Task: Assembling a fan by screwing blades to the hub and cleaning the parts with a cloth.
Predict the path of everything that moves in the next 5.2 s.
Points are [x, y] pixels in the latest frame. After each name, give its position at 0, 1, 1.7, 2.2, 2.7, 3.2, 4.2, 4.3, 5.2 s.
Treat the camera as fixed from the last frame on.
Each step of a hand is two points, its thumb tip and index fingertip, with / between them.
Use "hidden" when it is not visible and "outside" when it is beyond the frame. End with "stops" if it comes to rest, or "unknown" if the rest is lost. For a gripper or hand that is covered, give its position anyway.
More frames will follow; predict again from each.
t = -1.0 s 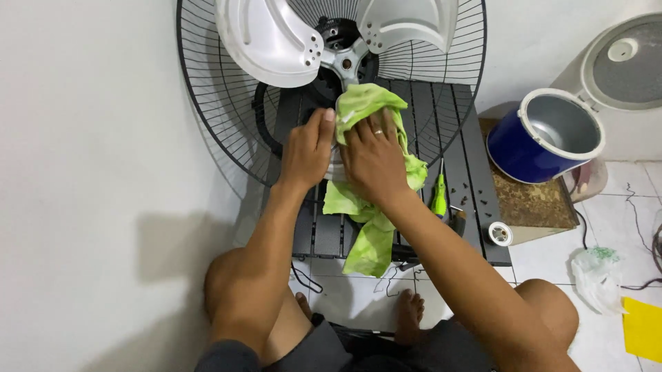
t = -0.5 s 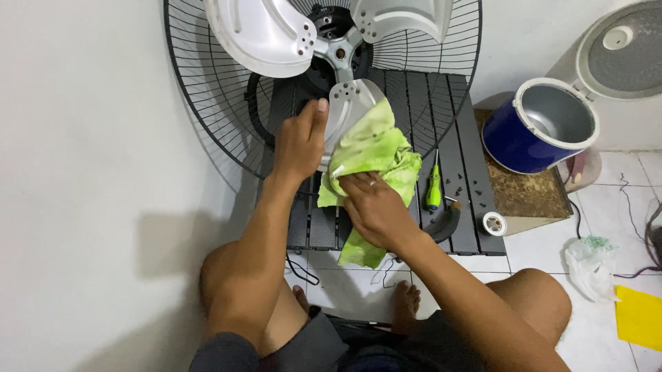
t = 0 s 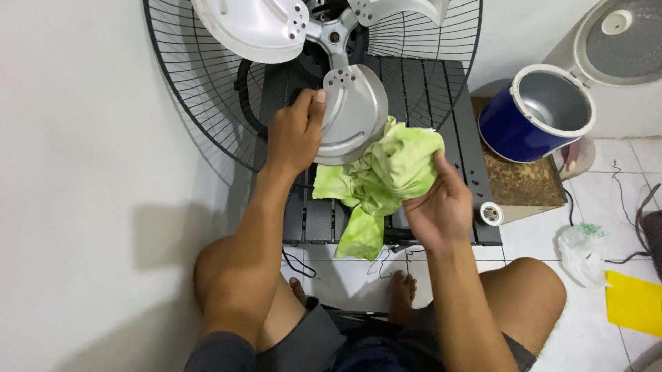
light green cleaning cloth: [385, 176] [375, 157] [370, 152] [370, 163] [373, 154] [369, 152] [371, 163] stops
left hand: [319, 92]/[325, 108] [316, 92]/[327, 110] [319, 95]/[327, 110] [317, 93]/[326, 116] [320, 92]/[329, 117] [333, 107]/[332, 105] stops
right hand: [437, 155]/[415, 136] [324, 157]/[331, 133] [344, 129]/[342, 100] [326, 173]/[325, 145] [314, 148]/[333, 110] [351, 96]/[357, 57] [387, 153]/[374, 109] [383, 168]/[372, 123] [356, 165]/[354, 136]

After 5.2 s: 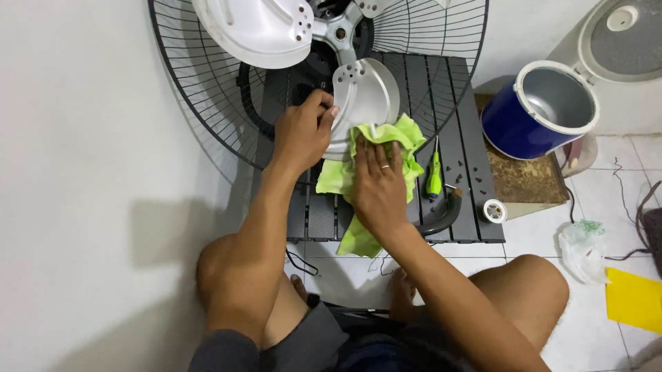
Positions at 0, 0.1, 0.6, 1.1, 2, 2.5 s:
light green cleaning cloth: [374, 165] [377, 164] [370, 173] [377, 169] [396, 185] [400, 198]
left hand: [333, 109]/[334, 108] [333, 109]/[332, 109] [336, 108]/[335, 108] [338, 110]/[335, 107] [404, 167]/[403, 160] [387, 174]/[404, 168]
right hand: [359, 166]/[356, 136] [349, 166]/[347, 140] [380, 151]/[372, 131] [347, 182]/[334, 172] [407, 179]/[407, 171] [434, 152]/[425, 149]

